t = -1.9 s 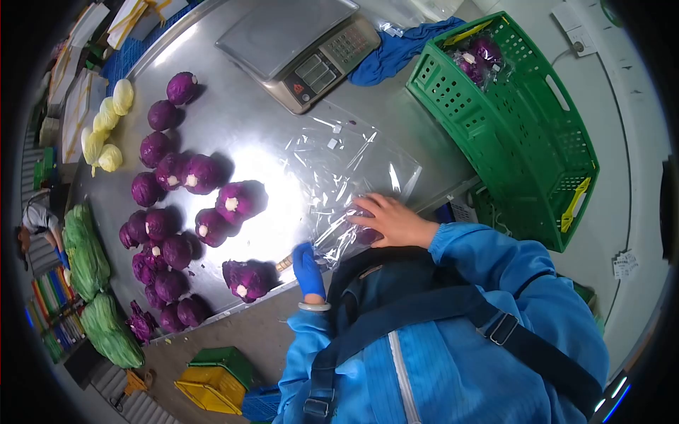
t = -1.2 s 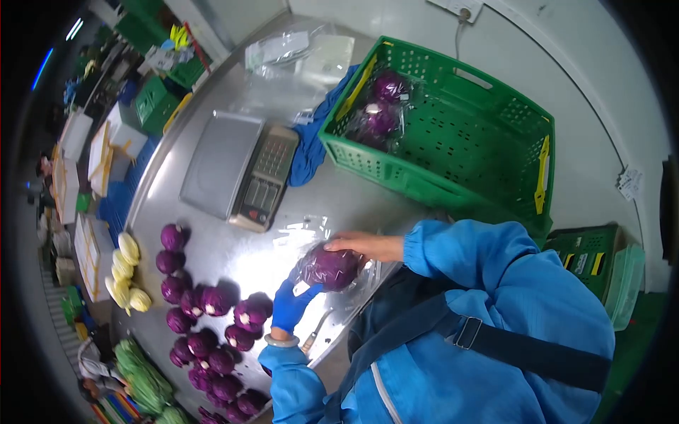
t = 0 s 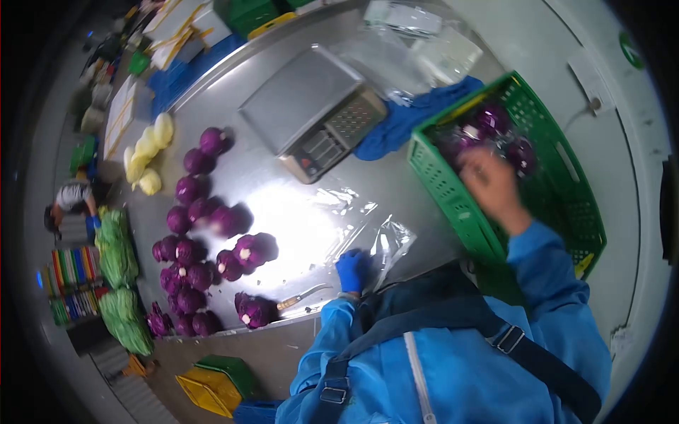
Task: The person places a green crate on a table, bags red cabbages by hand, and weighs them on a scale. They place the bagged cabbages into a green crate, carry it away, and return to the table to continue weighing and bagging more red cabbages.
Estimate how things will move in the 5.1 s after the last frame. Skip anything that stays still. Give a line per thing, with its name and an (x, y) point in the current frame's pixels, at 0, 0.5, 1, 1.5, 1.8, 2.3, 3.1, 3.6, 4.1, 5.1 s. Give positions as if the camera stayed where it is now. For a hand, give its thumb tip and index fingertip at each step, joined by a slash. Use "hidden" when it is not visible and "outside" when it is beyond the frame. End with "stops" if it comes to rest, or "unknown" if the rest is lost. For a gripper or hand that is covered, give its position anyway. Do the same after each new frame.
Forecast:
red cabbage: (213, 141) (213, 141) (208, 147) (266, 98) (294, 101) stops
red cabbage: (190, 190) (190, 190) (190, 190) (190, 190) (190, 190) (191, 189) (349, 258) (343, 250) (337, 263) (337, 263)
clear plastic bag: (382, 246) (345, 257) (329, 246) (335, 244) (341, 242) (343, 258) (313, 235) (346, 264) (352, 312) (355, 322)
left hand: (370, 260)/(365, 254) (323, 257)/(323, 245) (320, 258)/(322, 249) (323, 257)/(328, 245) (323, 258)/(329, 246) (328, 258)/(333, 248) (319, 270)/(315, 240) (329, 290)/(343, 263) (332, 341)/(313, 323) (343, 354)/(329, 341)
right hand: (465, 179)/(466, 162) (328, 262)/(318, 250) (209, 156)/(192, 140) (253, 120)/(244, 92) (235, 148)/(215, 131) (188, 197)/(170, 192) (322, 262)/(328, 236) (362, 269)/(371, 261) (399, 322)/(404, 318) (359, 368)/(358, 362)

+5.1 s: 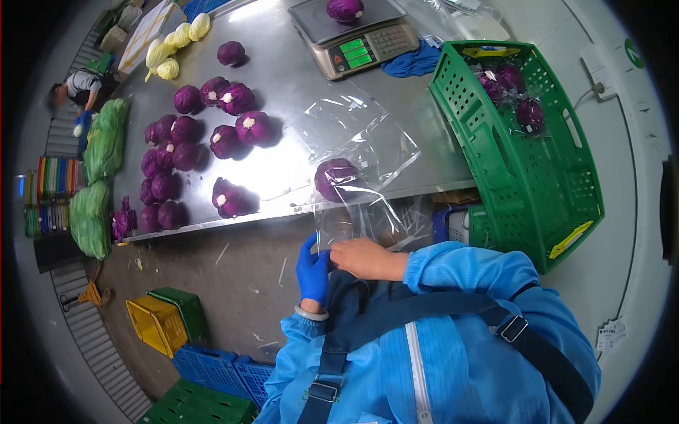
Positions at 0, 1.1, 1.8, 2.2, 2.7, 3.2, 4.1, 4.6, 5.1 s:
red cabbage: (344, 8) (344, 8) (344, 8) (344, 8) (344, 8) (344, 8) (344, 8) (345, 7) (357, 83)
red cabbage: (336, 179) (343, 185) (349, 190) (342, 194) (343, 170) (512, 113) (511, 120) stops
clear plastic bag: (350, 210) (346, 187) (348, 187) (345, 189) (350, 167) (512, 109) (511, 122) stops
clear plastic bag: (359, 138) (359, 138) (359, 138) (359, 138) (359, 138) (362, 145) (369, 160) (340, 122) (354, 146)
left hand: (324, 253)/(312, 234) (304, 194)/(317, 202) (305, 189)/(330, 199) (301, 185)/(293, 170) (334, 156)/(329, 141) (538, 84)/(530, 66) (371, 139)/(371, 136) (330, 114)/(334, 106) (359, 140)/(361, 128)
right hand: (341, 272)/(342, 262) (374, 156)/(370, 178) (350, 138)/(356, 132) (340, 201)/(318, 170) (357, 125)/(357, 134) (541, 110)/(532, 104) (431, 110)/(424, 101) (342, 15)/outside (362, 48)/(349, 53)

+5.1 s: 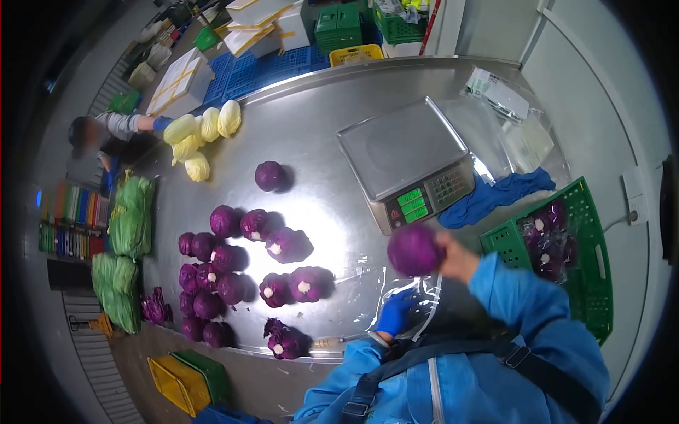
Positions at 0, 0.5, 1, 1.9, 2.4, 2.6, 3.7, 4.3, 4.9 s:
red cabbage: (415, 250) (417, 308) (399, 338) (398, 345) (398, 345) (399, 343) (404, 337) (536, 291) (525, 284)
clear plastic bag: (403, 297) (411, 307) (407, 356) (409, 374) (409, 366) (401, 356) (410, 341) (537, 288) (525, 287)
left hand: (412, 307)/(414, 294) (416, 336)/(426, 310) (386, 362)/(401, 351) (386, 397)/(371, 379) (382, 397)/(387, 388) (372, 376)/(379, 370) (380, 323)/(390, 318) (495, 291)/(496, 279) (434, 280)/(432, 280)
right hand: (431, 236)/(413, 229) (428, 325)/(438, 303) (441, 349)/(447, 351) (417, 417)/(416, 411) (447, 375)/(439, 369) (436, 343)/(435, 350) (425, 334)/(418, 319) (556, 290)/(547, 279) (543, 157)/(539, 150)

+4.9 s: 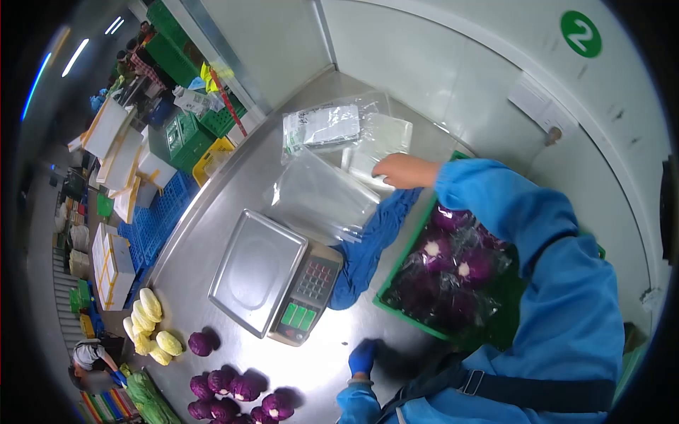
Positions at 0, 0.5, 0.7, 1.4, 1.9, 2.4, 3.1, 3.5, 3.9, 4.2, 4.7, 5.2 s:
stack of clear plastic bags: (380, 148) (380, 171) (378, 168) (378, 160) (367, 167) (316, 393) (361, 363) (359, 375) (361, 357) (359, 356) (356, 355) (346, 351)
left hand: (374, 345)/(374, 344) (372, 345)/(372, 344) (372, 345)/(373, 344) (369, 339)/(371, 343) (355, 341)/(337, 330) outside/(344, 410) (382, 410)/(375, 399) (371, 415)/(373, 411) (342, 407)/(345, 404) (334, 402)/(331, 395) (310, 374)/(288, 365) (346, 408)/(342, 405)
right hand: (387, 180)/(379, 176) (367, 157)/(353, 156) (377, 161)/(363, 158) (399, 156)/(392, 156) (386, 114)/(386, 112) (332, 406)/(334, 397) outside/(350, 410) (344, 372)/(342, 369) (377, 339)/(376, 336) (379, 319)/(379, 316) (408, 348)/(413, 344) (382, 400)/(376, 392)

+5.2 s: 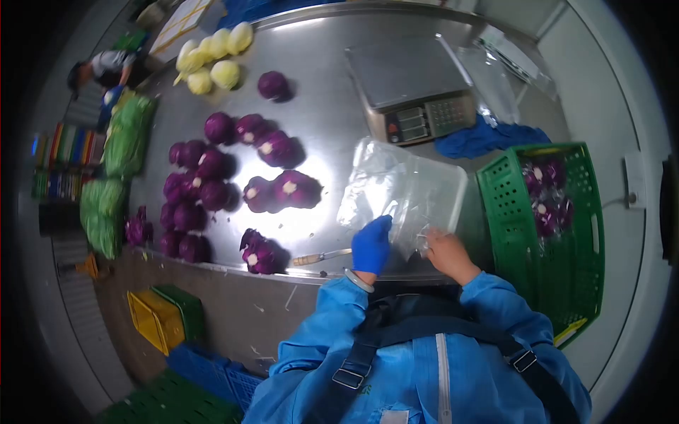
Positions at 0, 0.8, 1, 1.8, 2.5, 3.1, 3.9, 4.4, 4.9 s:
red cabbage: (276, 147) (274, 145) (294, 135) (398, 266) (393, 283) (388, 269) (394, 275) stops
clear plastic bag: (408, 228) (353, 249) (361, 243) (376, 254) (396, 280) (402, 295) (408, 309) (408, 302) (398, 279)
left hand: (390, 228)/(391, 221) (335, 258)/(337, 247) (331, 259)/(340, 246) (368, 277)/(388, 246) (374, 289)/(399, 265) (361, 305)/(377, 304) (366, 340)/(356, 314) (347, 339)/(340, 313) (354, 290)/(359, 292)
right hand: (425, 249)/(425, 237) (264, 162)/(272, 127) (285, 128)/(293, 123) (392, 266)/(410, 246) (400, 256)/(409, 246) (430, 288)/(434, 275) (377, 360)/(380, 352) (468, 350)/(466, 341) (434, 280)/(428, 287)

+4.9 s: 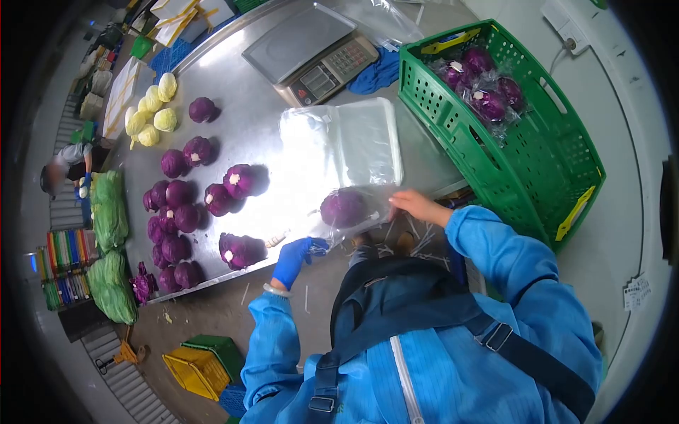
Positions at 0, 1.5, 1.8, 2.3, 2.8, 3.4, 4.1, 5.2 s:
red cabbage: (344, 209) (468, 113) (540, 125) (528, 116) (524, 124) stops
red cabbage: (174, 162) (174, 162) (174, 162) (174, 162) (174, 162) (173, 165) (259, 175) (317, 205)
clear plastic bag: (350, 214) (462, 112) (537, 124) (526, 120) (525, 129) stops
clear plastic bag: hidden hidden hidden hidden (342, 158) (314, 181) (314, 188) (335, 218)
left hand: (310, 240)/(321, 243) (422, 103)/(410, 75) (395, 127)/(396, 117) (372, 150)/(368, 148) (317, 164)/(317, 158) (304, 180)/(304, 174) (299, 182)/(298, 172) (302, 248)/(308, 227)
right hand: (390, 203)/(390, 214) (504, 117)/(481, 100) (562, 132)/(548, 124) (537, 107)/(544, 94) (371, 167)/(365, 164) (170, 177)/(152, 165) (221, 142)/(225, 161) (374, 213)/(384, 212)

